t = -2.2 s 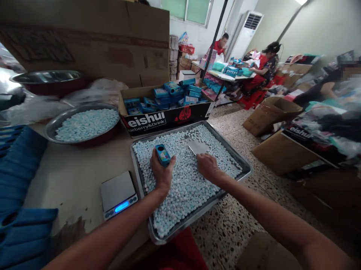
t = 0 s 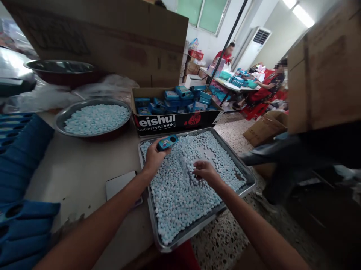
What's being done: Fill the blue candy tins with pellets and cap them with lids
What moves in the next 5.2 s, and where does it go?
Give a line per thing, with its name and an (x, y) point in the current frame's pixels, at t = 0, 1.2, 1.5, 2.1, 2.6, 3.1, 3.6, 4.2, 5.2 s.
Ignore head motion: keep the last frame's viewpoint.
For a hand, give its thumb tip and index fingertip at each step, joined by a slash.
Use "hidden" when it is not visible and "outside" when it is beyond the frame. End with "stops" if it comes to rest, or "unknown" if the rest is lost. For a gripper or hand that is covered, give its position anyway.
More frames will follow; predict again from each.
blue candy tin: (167, 143) (164, 155) (160, 154) (163, 155) (168, 160) (152, 156) (157, 155) (163, 158) (117, 186)
narrow metal scoop: (189, 171) (213, 159) (181, 175) (188, 153) (196, 149) (181, 167) (184, 153) (185, 157) hidden
left hand: (173, 150)/(169, 139) (165, 160)/(165, 148) (161, 161)/(161, 150) (166, 162)/(168, 151) (165, 165)/(171, 154) (150, 162)/(154, 150) (158, 162)/(160, 150) (166, 166)/(168, 154) (103, 199)/(94, 175)
right hand: (190, 172)/(192, 171) (225, 156)/(223, 158) (188, 178)/(186, 180) (202, 151)/(199, 152) (211, 146)/(209, 147) (185, 167)/(183, 168) (199, 153)/(197, 152) (197, 159)/(196, 157) (174, 190)/(170, 182)

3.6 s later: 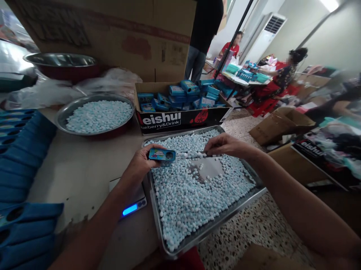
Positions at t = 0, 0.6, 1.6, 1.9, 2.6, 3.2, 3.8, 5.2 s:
blue candy tin: (162, 156) (169, 159) (120, 189) stops
narrow metal scoop: (193, 156) (193, 160) hidden hidden hidden (181, 196) (181, 196) hidden
left hand: (164, 164)/(166, 151) (172, 169)/(174, 155) (105, 204)/(96, 178) (74, 206)/(70, 192) (78, 204)/(77, 192) (90, 204)/(86, 187) (90, 202)/(90, 187) (109, 200)/(101, 177)
right hand: (208, 155)/(205, 154) (205, 161)/(204, 158) (180, 192)/(176, 184) (184, 189)/(185, 188) (175, 183)/(178, 182) (126, 180)/(118, 187) (128, 174)/(133, 170) (147, 178)/(145, 175)

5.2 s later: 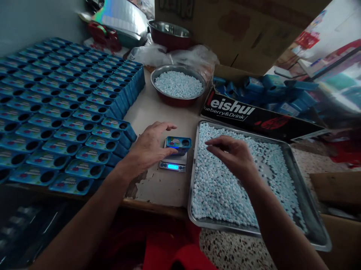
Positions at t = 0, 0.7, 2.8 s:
left hand: (176, 148)/(177, 128) (182, 146)/(188, 139) (85, 235)/(99, 235)
right hand: (209, 148)/(206, 145) (214, 132)/(209, 130) (243, 184)/(240, 182)

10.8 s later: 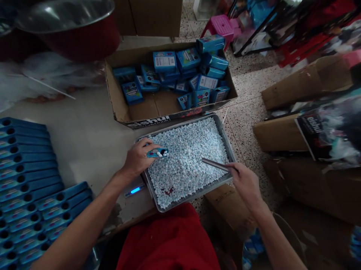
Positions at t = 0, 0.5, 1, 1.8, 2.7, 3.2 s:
narrow metal scoop: (216, 164) (192, 160) (183, 160) (191, 161) (220, 152) (194, 156)
left hand: (157, 154)/(162, 148) (157, 156)/(164, 150) (156, 159)/(163, 153) (158, 158)/(162, 152) stops
right hand: (226, 167)/(221, 165) (205, 160)/(202, 160) (194, 159)/(186, 158) (204, 160)/(201, 159) (225, 153)/(223, 152) (205, 156)/(203, 155)

